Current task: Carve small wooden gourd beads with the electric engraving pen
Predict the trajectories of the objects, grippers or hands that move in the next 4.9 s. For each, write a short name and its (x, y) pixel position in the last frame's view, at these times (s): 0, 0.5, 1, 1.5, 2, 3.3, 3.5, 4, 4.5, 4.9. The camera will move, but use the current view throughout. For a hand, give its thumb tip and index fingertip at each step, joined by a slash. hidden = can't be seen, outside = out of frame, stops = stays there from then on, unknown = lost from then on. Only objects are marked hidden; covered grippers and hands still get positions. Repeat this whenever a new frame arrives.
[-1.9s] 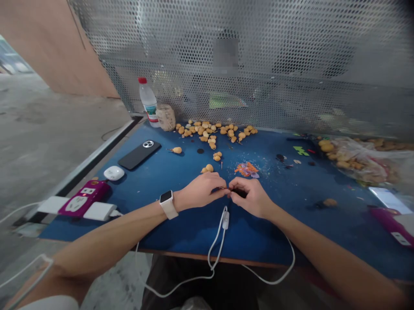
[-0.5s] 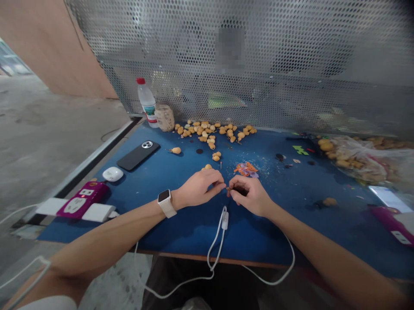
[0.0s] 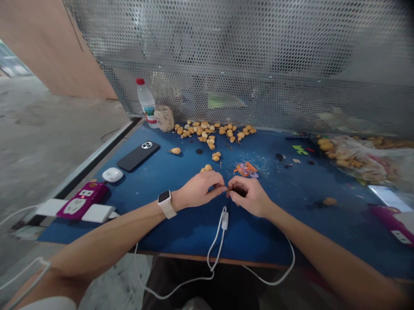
black electric engraving pen with white cord: (238, 190) (237, 190) (242, 174) (238, 175) (244, 176) (253, 177) stops
small tan wooden gourd: (207, 168) (207, 168) (207, 168) (207, 168) (207, 168) (217, 178) stops
left hand: (225, 187)/(219, 193) (225, 187)/(221, 192) (229, 229)/(228, 231) (231, 215)/(229, 220) (234, 213)/(232, 215) (219, 184)/(218, 176) stops
right hand: (230, 196)/(230, 193) (226, 195)/(227, 188) (232, 175)/(235, 174) (230, 174)/(235, 168) (246, 167)/(237, 162) (235, 174)/(230, 173) (235, 174)/(230, 175) (234, 174)/(230, 174) (234, 173)/(237, 175) (234, 173)/(238, 177)

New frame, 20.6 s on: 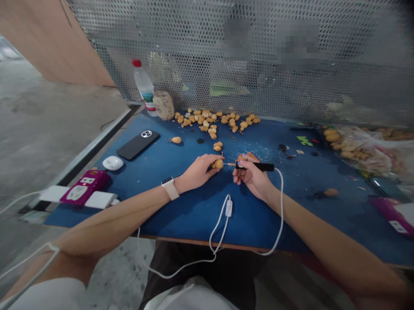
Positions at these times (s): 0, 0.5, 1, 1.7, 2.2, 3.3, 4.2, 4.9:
black electric engraving pen with white cord: (255, 166) (256, 166) (257, 167) (248, 170) (247, 169) (254, 163) (240, 177) (238, 178)
small tan wooden gourd: (218, 164) (216, 164) (215, 164) (212, 163) (207, 167) (207, 167) hidden hidden
left hand: (215, 169)/(224, 160) (212, 170)/(220, 164) (223, 169)/(221, 166) (214, 164)/(213, 165) (226, 201)/(228, 208) (216, 161)/(221, 161) (229, 174)/(224, 176) (229, 175)/(223, 177)
right hand: (235, 160)/(240, 166) (237, 162)/(240, 164) (240, 162)/(235, 164) (230, 166)/(228, 158) (231, 168)/(229, 157) (240, 159)/(238, 153) (231, 180)/(228, 174) (231, 180)/(235, 179)

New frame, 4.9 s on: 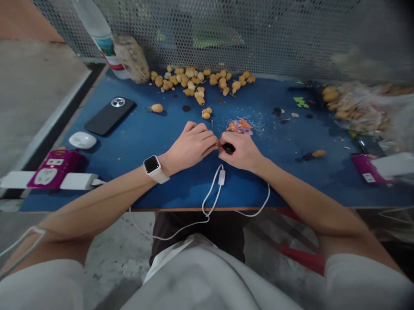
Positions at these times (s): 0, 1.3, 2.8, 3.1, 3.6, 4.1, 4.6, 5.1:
black electric engraving pen with white cord: (228, 147) (225, 141) (228, 144) (228, 145) (233, 139) stops
small tan wooden gourd: hidden hidden hidden hidden hidden (195, 137) (207, 142) (202, 139)
left hand: (218, 145)/(212, 147) (214, 137)/(209, 143) (216, 141)/(210, 147) (215, 137)/(209, 146) (210, 141)/(207, 143) (199, 140)/(199, 137) (215, 142)/(215, 142) (212, 139)/(208, 141)
right hand: (221, 149)/(225, 149) (218, 143)/(222, 143) (221, 145)/(221, 146) (219, 144)/(221, 147) (224, 140)/(226, 141) (222, 142)/(223, 141) (216, 142)/(217, 144) (221, 140)/(221, 142)

